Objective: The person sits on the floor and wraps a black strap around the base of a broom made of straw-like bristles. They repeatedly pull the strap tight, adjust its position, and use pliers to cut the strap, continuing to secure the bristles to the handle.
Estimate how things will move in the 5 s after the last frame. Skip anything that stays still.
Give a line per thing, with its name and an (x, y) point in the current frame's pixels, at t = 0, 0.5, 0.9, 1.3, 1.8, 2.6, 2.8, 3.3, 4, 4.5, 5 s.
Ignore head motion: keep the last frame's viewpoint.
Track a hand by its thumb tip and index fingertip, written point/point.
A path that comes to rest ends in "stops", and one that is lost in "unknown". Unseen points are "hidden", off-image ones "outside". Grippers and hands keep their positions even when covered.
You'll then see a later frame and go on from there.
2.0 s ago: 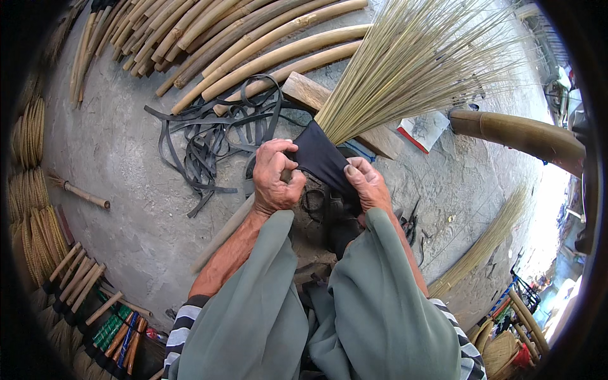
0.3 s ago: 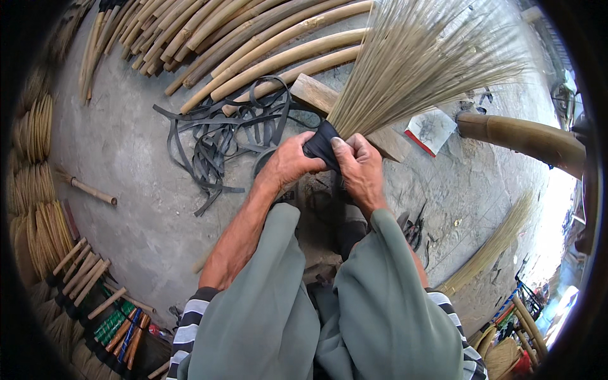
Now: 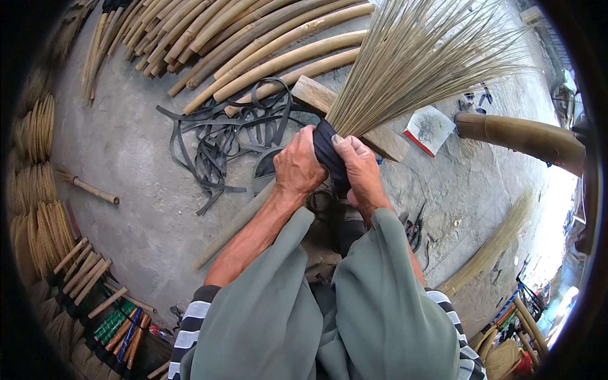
straw broom with bamboo handle: (348, 114) (346, 113) (346, 110) (346, 98) (354, 101) (346, 98) (348, 98) (350, 99) (347, 104) (359, 109) (359, 106)
wide black fabric strap: (327, 148) (333, 151) (330, 144) (326, 138) (334, 135) (333, 134) (334, 130) (327, 123) (331, 140) (337, 134) (337, 130)
left hand: (322, 152)/(310, 126) (324, 156)/(304, 126) (327, 156)/(307, 126) (322, 114)/(316, 106) (325, 106)/(323, 118) (315, 98)/(311, 108) (318, 104)/(313, 109) (337, 121)/(316, 103) (339, 125)/(318, 107) (350, 132)/(329, 111) (350, 130)/(329, 111)
right hand: (337, 134)/(337, 150) (350, 133)/(342, 134) (346, 136)/(344, 148) (331, 126)/(341, 137) (337, 129)/(348, 142) (342, 121)/(335, 124) (341, 123)/(336, 131) (344, 122)/(332, 126) (428, 144)/(430, 142) (415, 128)/(418, 123) (428, 123)/(430, 122)

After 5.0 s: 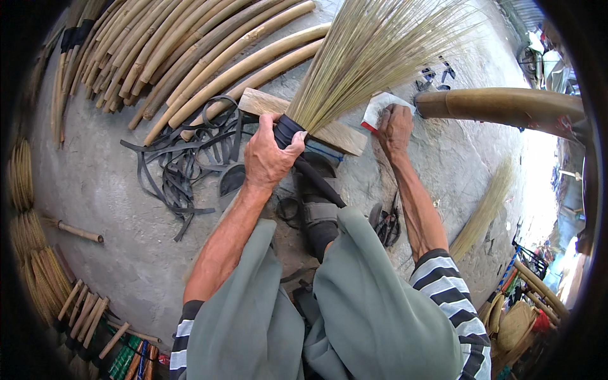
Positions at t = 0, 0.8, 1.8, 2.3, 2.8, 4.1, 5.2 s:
wide black fabric strap: (289, 136) (293, 137) (292, 141) (276, 135) (295, 155) stops
left hand: (301, 134)/(278, 119) (302, 133)/(279, 112) (297, 134)/(294, 122) (286, 126)/(283, 117) stops
right hand: (387, 111)/(389, 109) (326, 135)/(325, 134) (304, 131)/(310, 128) (291, 139)/(297, 127) (370, 242)/(380, 235) (393, 179)/(392, 172) (401, 187)/(403, 182)

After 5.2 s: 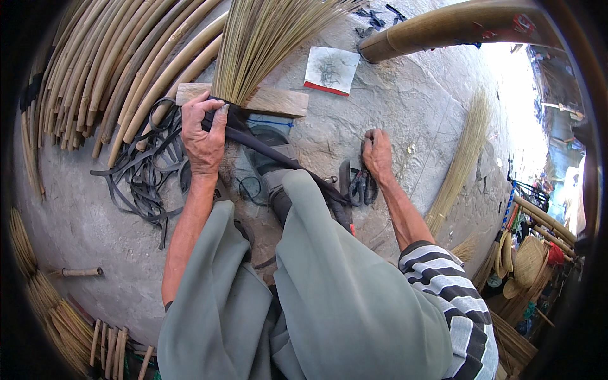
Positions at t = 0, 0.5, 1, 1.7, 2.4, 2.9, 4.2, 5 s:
straw broom with bamboo handle: (232, 87) (231, 88) (234, 85) (232, 86) (231, 86) (232, 84) (236, 76) (231, 74)
wide black fabric strap: (236, 133) (235, 133) (235, 133) (239, 135) (240, 136) (240, 136) (223, 116) (222, 116)
hammer with dark handle: (341, 213) (341, 213) (341, 213) (341, 213) (341, 213) (338, 200) (268, 120) (265, 113)
right hand: (367, 140)/(368, 134) (355, 134)/(357, 131) (356, 120)/(358, 118) (365, 198)/(369, 191) (368, 185)/(378, 175) (338, 216)/(344, 204) (292, 139)/(297, 128) (292, 128)/(298, 117)

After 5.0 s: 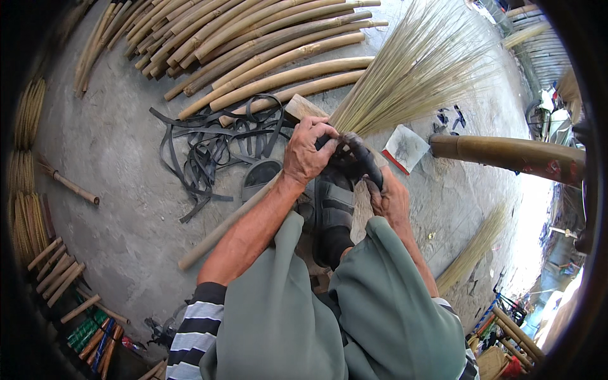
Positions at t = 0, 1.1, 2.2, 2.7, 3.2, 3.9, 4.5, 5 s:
straw broom with bamboo handle: (350, 116) (352, 117) (350, 119) (345, 128) (350, 123) (352, 121) (345, 119) (347, 123)
hammer with dark handle: (367, 162) (382, 173) hidden hidden hidden hidden hidden hidden
left hand: (338, 143)/(332, 133) (335, 152)/(324, 124) (334, 153)/(317, 128) (316, 175)/(304, 137) (318, 169)/(309, 136) (323, 166)/(318, 129) (292, 138)/(294, 134) (313, 168)/(300, 141)
right hand: (370, 183)/(378, 176) (367, 179)/(376, 167) (388, 226)/(399, 211) (324, 158)/(330, 152) (339, 157)/(339, 164) (354, 151)/(347, 153) (340, 160)/(338, 168) (334, 166)/(331, 181)

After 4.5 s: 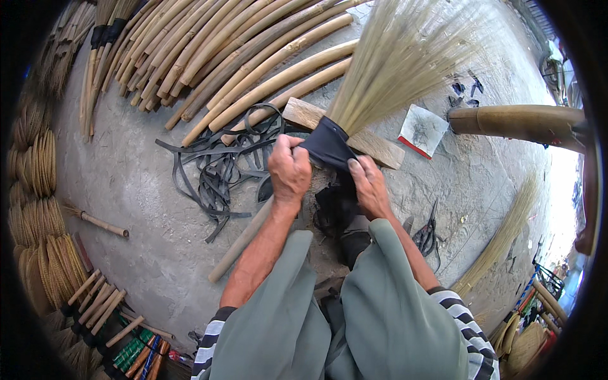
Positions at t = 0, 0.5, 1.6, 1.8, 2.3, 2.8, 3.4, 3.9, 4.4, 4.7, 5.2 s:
straw broom with bamboo handle: (348, 114) (351, 118) (339, 108) (339, 114) (354, 129) (353, 129) (341, 111) (345, 111) (346, 113) (346, 114) (364, 126)
wide black fabric strap: (328, 146) (329, 153) (320, 143) (320, 150) (335, 166) (336, 169) (324, 146) (327, 149) (327, 150) (327, 152) (339, 155)
left hand: (295, 145)/(298, 140) (324, 172)/(305, 146) (293, 158)/(289, 152) (313, 179)/(302, 168) (321, 179)/(306, 175) (320, 177)/(307, 174) (325, 168)/(301, 146) (318, 166)/(310, 143) (312, 176)/(307, 165) (313, 175)/(301, 163) (322, 176)/(310, 169)
right hand: (351, 159)/(352, 166) (344, 168)/(345, 183) (335, 145)/(339, 152) (330, 153)/(336, 162) (351, 166)/(349, 176) (362, 178)/(356, 187) (335, 158)/(340, 172) (336, 168)/(338, 181) (343, 153)/(340, 161) (340, 157)/(343, 168) (345, 155)/(346, 170)

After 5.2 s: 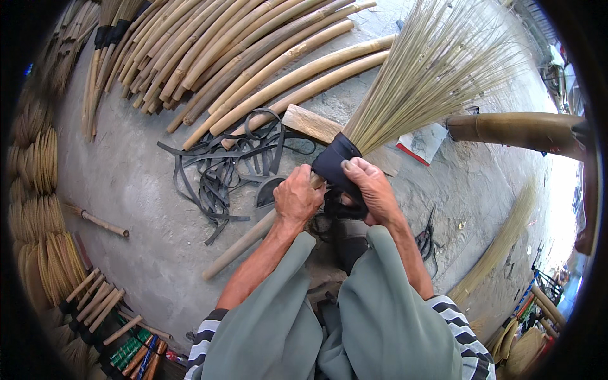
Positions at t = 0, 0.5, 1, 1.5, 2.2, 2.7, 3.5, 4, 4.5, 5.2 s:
straw broom with bamboo handle: (362, 133) (351, 125) (350, 127) (347, 127) (349, 124) (322, 107) (348, 114) (347, 117) (357, 122) (354, 127)
wide black fabric strap: (337, 162) (328, 154) (329, 164) (327, 163) (328, 161) (307, 140) (328, 152) (331, 153) (336, 152) (330, 164)
left hand: (321, 182)/(308, 175) (316, 180)/(306, 172) (318, 177)/(306, 173) (320, 178)/(303, 166) (310, 174)/(307, 160) (291, 162)/(283, 152) (315, 175)/(314, 166) (315, 174)/(304, 156) (322, 182)/(310, 172) (322, 179)/(306, 175)
right hand: (343, 163)/(344, 177) (326, 164)/(340, 176) (344, 158)/(342, 165) (342, 169)/(342, 180) (345, 170)/(343, 178) (313, 151)/(318, 159) (340, 169)/(339, 168) (352, 159)/(354, 165) (331, 165)/(342, 174) (345, 166)/(344, 173)

